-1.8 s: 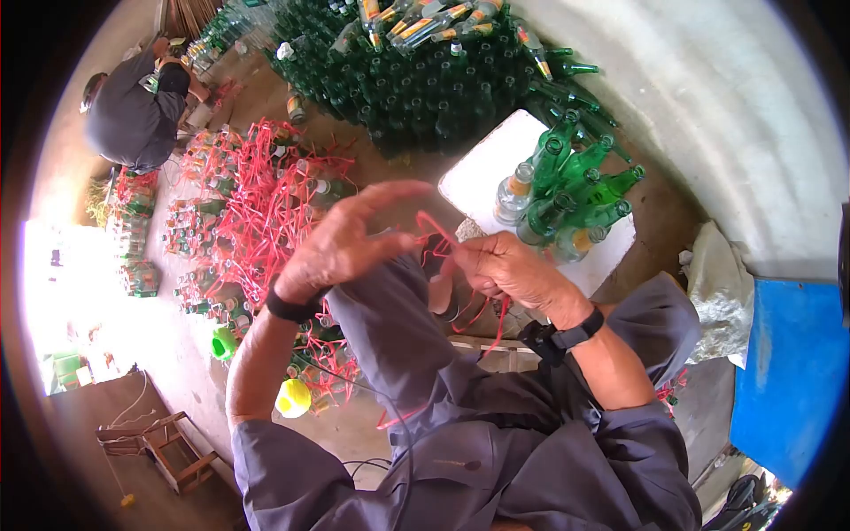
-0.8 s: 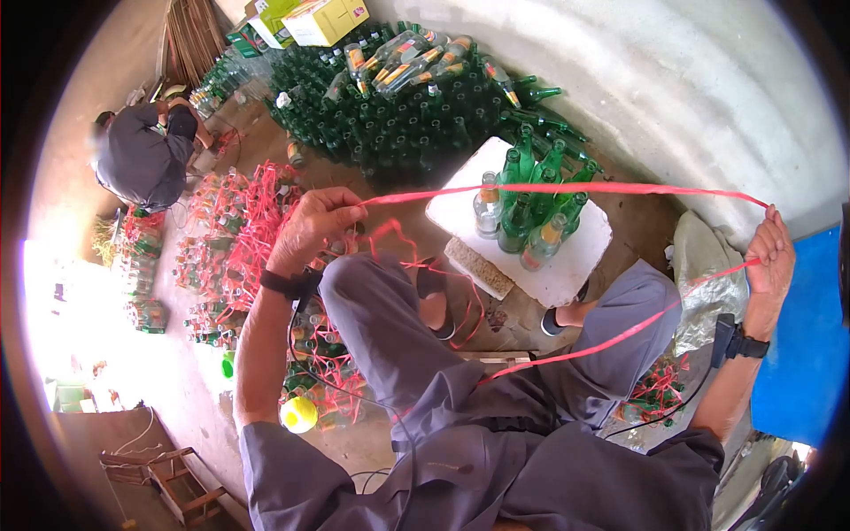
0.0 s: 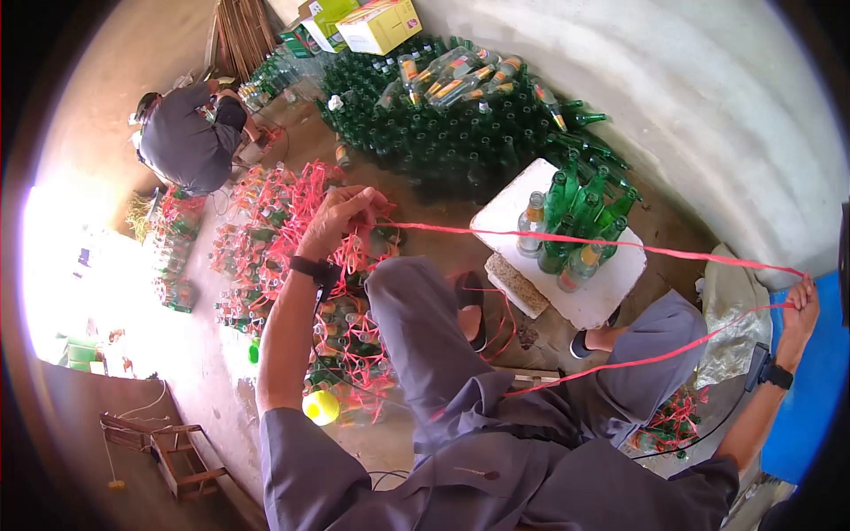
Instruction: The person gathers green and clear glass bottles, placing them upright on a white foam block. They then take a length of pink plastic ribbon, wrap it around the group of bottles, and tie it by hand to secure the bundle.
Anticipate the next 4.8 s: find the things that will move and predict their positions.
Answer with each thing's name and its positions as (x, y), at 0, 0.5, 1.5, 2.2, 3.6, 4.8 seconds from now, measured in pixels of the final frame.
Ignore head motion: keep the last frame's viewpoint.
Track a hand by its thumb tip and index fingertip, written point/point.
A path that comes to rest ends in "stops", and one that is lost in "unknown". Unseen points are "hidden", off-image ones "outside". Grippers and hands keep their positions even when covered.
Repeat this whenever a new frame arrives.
pink plastic ribbon: (624, 246) (661, 292) (559, 233) (541, 291) (612, 156) (504, 266)
left hand: (371, 188)/(381, 204) (432, 234)/(435, 231) (353, 151)/(367, 162) (505, 279)/(517, 238) (524, 156)/(525, 169) (511, 243)/(514, 252)
right hand: (809, 279)/(807, 271) (806, 284)/(801, 272) (643, 286)/(638, 301) (575, 307)/(575, 312) (658, 186)/(651, 193) (610, 258)/(604, 266)

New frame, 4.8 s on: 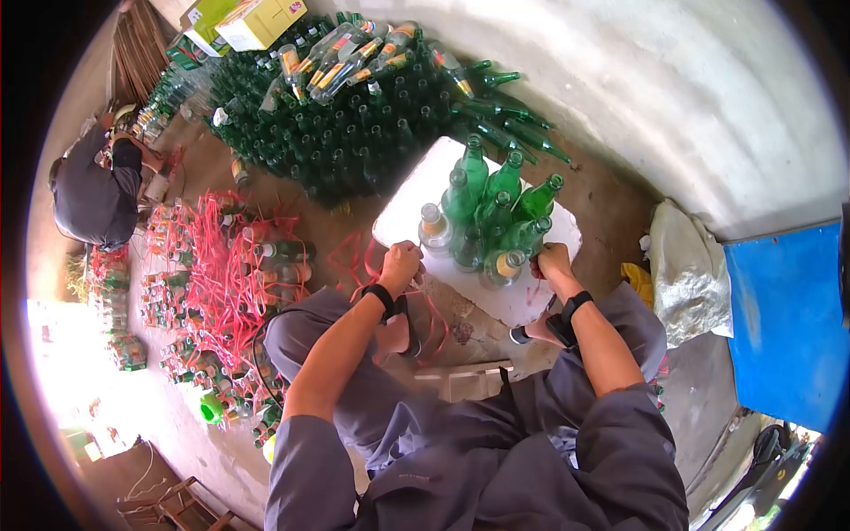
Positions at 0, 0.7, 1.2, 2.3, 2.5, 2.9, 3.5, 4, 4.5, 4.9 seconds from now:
pink plastic ribbon: (414, 279) (401, 252) (427, 268) (440, 280) (443, 279) (446, 278) (448, 281) (456, 289) (443, 278) (437, 276)
left hand: (417, 252)/(423, 260) (389, 267)/(384, 270) (431, 301)/(429, 299) (449, 290)/(452, 294) (455, 291)/(459, 297) (457, 291)/(462, 298) (457, 289)/(460, 294) (448, 281)/(449, 281) (413, 268)/(409, 270) (398, 256)/(398, 258)
right hand: (538, 245)/(531, 256) (517, 272)/(513, 277) (513, 281)/(509, 286) (477, 296)/(471, 298) (473, 297)/(468, 298) (465, 296)/(460, 297) (463, 293)/(458, 300) (460, 298)/(458, 303) (457, 279)/(453, 282) (447, 275)/(445, 279)

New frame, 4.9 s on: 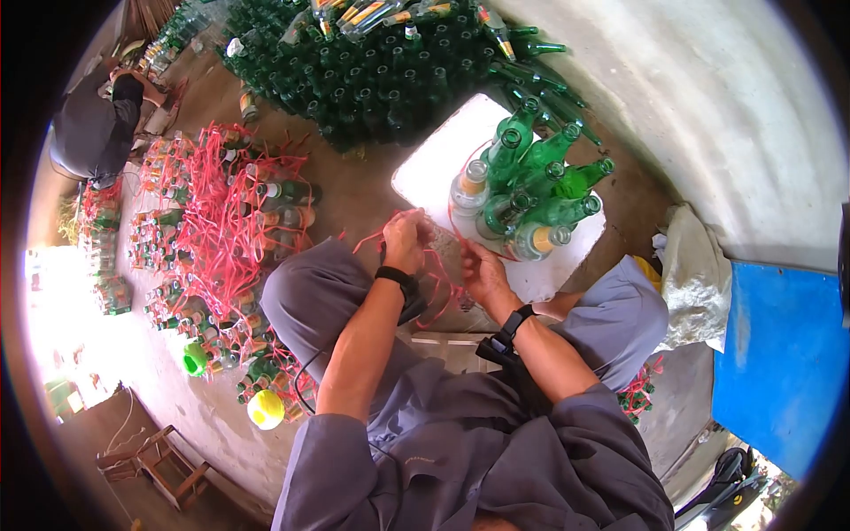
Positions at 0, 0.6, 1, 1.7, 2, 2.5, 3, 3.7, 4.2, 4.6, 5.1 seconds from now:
pink plastic ribbon: (460, 239) (456, 236) (464, 241) (451, 238) (450, 233) (462, 235) (468, 229) (459, 219) (459, 224) (464, 227) (472, 233)
left hand: (420, 211)/(419, 214) (441, 235)/(441, 239) (457, 235)/(451, 236) (443, 221)/(449, 234) (441, 206)/(445, 220) (426, 184)/(436, 199) (435, 174)/(435, 188) (459, 182)/(459, 182) (453, 174)/(452, 182) (452, 168)/(450, 185) (449, 177)/(454, 200)
right hand: (470, 239)/(467, 243) (464, 242)/(460, 239) (461, 246)/(456, 244) (457, 245)/(454, 247) (460, 242)/(456, 246) (467, 241)/(461, 246) (477, 243)/(473, 245) (453, 244)/(457, 249) (462, 242)/(455, 251) (472, 240)/(466, 249) (478, 251)/(474, 260)

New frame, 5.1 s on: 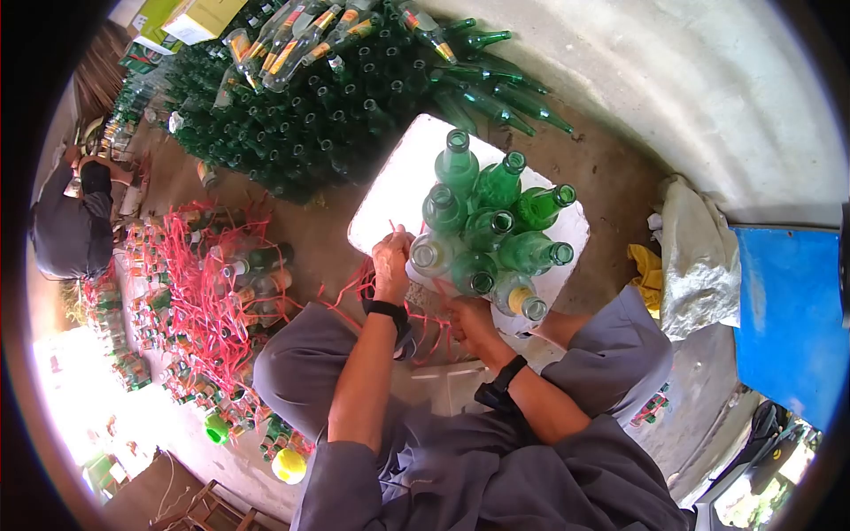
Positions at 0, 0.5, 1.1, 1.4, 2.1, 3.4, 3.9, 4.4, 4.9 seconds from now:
pink plastic ribbon: (437, 281) (436, 282) (431, 275) (426, 274) (424, 274) (426, 281) (422, 291) (427, 274) (421, 275)
left hand: (399, 227)/(412, 249) (402, 221)/(405, 245) (392, 229)/(399, 237) (365, 232)/(372, 226) (412, 262)/(412, 259) (396, 240)/(399, 251) (406, 260)/(406, 258) (414, 261)/(412, 261) (417, 267)/(417, 269)
right hand: (447, 298)/(445, 308) (448, 295)/(445, 303) (438, 294)/(441, 299) (431, 297)/(429, 297) (425, 282)/(423, 286) (436, 278)/(432, 284) (435, 279)/(433, 285) (431, 289)/(423, 295) (405, 296)/(398, 303)

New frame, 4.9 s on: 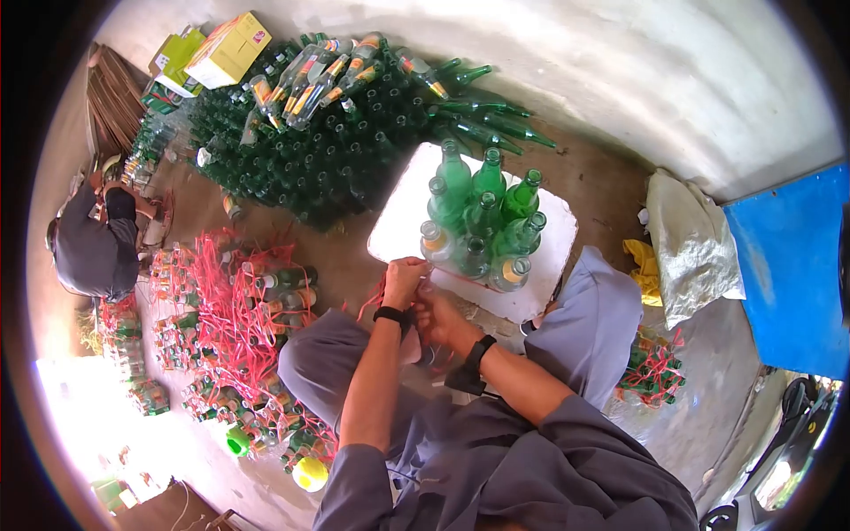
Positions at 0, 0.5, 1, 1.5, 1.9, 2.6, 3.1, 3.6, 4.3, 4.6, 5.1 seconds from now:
left hand: (428, 264)/(429, 267) (429, 268)/(429, 273) (427, 271)/(429, 268) (429, 270)/(431, 270) (422, 269)/(429, 268) (426, 265)/(427, 266) (429, 275)/(429, 275) (424, 268)/(430, 277) (429, 273)/(429, 275) (432, 283)/(432, 277) (431, 272)/(430, 277)
right hand: (419, 289)/(414, 295) (430, 283)/(422, 280) (427, 286)/(425, 293) (430, 285)/(428, 293) (432, 267)/(429, 268) (434, 285)/(431, 285) (435, 276)/(430, 276) (433, 271)/(432, 270) stops

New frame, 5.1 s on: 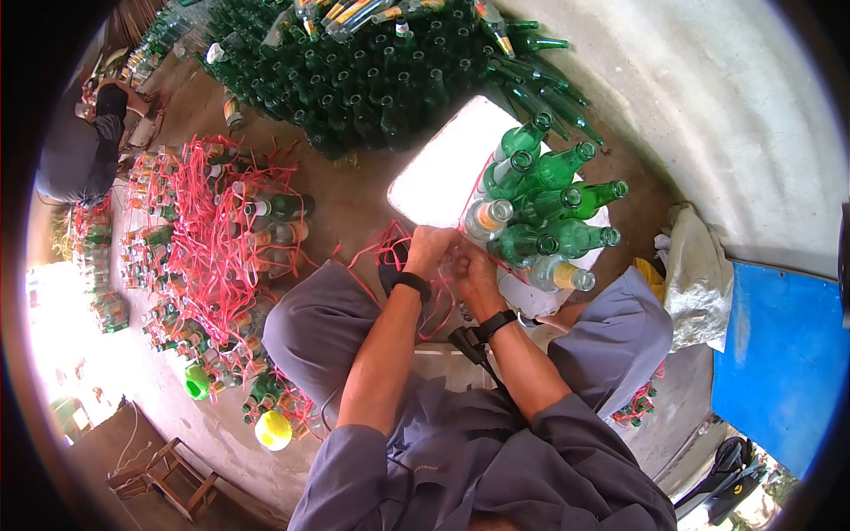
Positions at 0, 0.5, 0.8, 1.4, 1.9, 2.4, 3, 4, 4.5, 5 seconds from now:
pink plastic ribbon: (461, 235) (462, 238) (461, 238) (460, 236) (457, 237) (460, 232) (458, 234) (467, 326) (487, 300) (466, 238)
left hand: (459, 242)/(455, 248) (456, 238)/(455, 237) (454, 241)/(454, 239) (454, 245)/(454, 246) (450, 237)/(449, 233) (445, 229)/(445, 228) (441, 214)/(438, 203) (450, 361)/(443, 337) (470, 334)/(472, 338) (478, 240)/(489, 244)
right hand: (459, 238)/(461, 236) (460, 236)/(462, 237) (460, 240)/(460, 240) (459, 241)/(462, 239) (458, 238)/(462, 238) (461, 239)/(463, 242) (461, 242)/(459, 241) (487, 289)/(471, 286) (483, 259)/(474, 258) (486, 230)/(474, 222)

